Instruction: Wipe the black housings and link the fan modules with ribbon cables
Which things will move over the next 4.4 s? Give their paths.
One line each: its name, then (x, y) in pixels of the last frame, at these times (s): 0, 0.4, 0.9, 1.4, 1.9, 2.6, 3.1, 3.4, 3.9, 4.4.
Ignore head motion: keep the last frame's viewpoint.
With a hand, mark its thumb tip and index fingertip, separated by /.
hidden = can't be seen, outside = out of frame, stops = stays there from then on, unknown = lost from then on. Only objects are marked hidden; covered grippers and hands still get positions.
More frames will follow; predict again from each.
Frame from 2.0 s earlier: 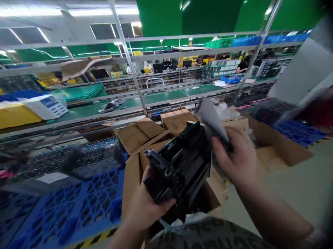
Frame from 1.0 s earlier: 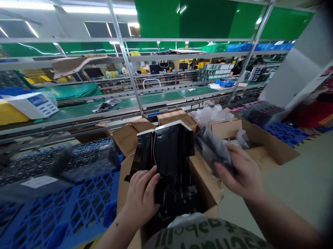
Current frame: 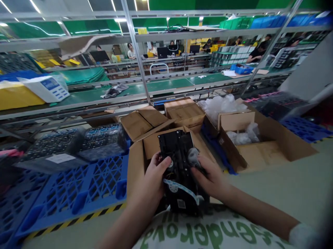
black plastic housing with ribbon cable: (181, 171) (182, 171) (182, 165) (177, 154) (168, 150) (168, 149) (170, 155) (173, 162) (174, 155) (176, 154)
gray wiping cloth: (194, 158) (185, 145) (184, 147) (180, 161) (193, 151) (174, 158) (180, 168) (194, 143) (216, 159) (197, 142)
left hand: (170, 157)/(167, 152) (173, 156)/(171, 153) (171, 152)/(169, 144) (173, 156)/(166, 148) (149, 149)/(152, 144) (163, 150)/(157, 145) (160, 155)/(156, 150) (154, 152)/(158, 152) (170, 152)/(164, 148) unknown
right hand: (195, 169)/(192, 169) (185, 167)/(180, 164) (191, 168)/(187, 164) (189, 182)/(190, 182) (197, 166)/(200, 170) (183, 169)/(182, 167) (197, 178)/(198, 180) (207, 153)/(206, 152) (187, 168)/(185, 171) (197, 138)/(194, 139)

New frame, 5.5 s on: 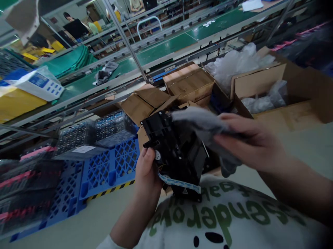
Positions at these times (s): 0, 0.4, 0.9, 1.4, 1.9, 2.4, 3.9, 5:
black plastic housing with ribbon cable: (174, 154) (176, 153) (178, 162) (185, 173) (186, 178) (192, 184) (192, 163) (191, 164)
gray wiping cloth: (208, 130) (211, 136) (186, 130) (185, 144) (212, 143) (181, 154) (182, 135) (208, 159)
left hand: (153, 149)/(157, 144) (153, 150)/(158, 145) (162, 153)/(164, 144) (171, 158)/(170, 151) (166, 167)/(168, 156) (177, 163)/(174, 156) (176, 150)/(173, 142) (188, 163)/(171, 145)
right hand: (213, 143)/(211, 147) (214, 144)/(219, 153) (201, 157)/(195, 153) (205, 177)/(207, 176) (226, 167)/(233, 169) (191, 191)/(184, 181) (200, 156)/(201, 162) (215, 175)/(214, 170)

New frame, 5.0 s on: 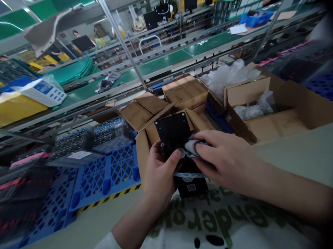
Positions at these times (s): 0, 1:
black plastic housing with ribbon cable: (180, 154) (173, 141)
gray wiping cloth: (193, 147) (190, 156)
left hand: (177, 151)/(165, 140) (183, 163)/(169, 146)
right hand: (197, 158)/(197, 156) (195, 165)/(194, 163)

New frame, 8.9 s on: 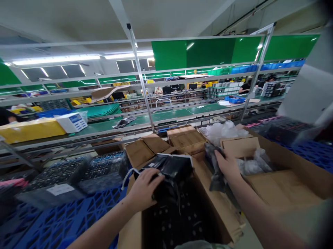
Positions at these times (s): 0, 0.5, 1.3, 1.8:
gray wiping cloth: (215, 168) (173, 191) (188, 173) (200, 169)
black plastic housing with ribbon cable: (168, 173) (173, 170) (175, 174) (163, 165)
left hand: (160, 192)/(165, 176) (166, 183)/(155, 172) (169, 199)/(168, 178) (145, 173)/(152, 169)
right hand: (213, 152)/(210, 152) (182, 195)/(176, 192) (193, 177)/(190, 181) (200, 172)/(198, 165)

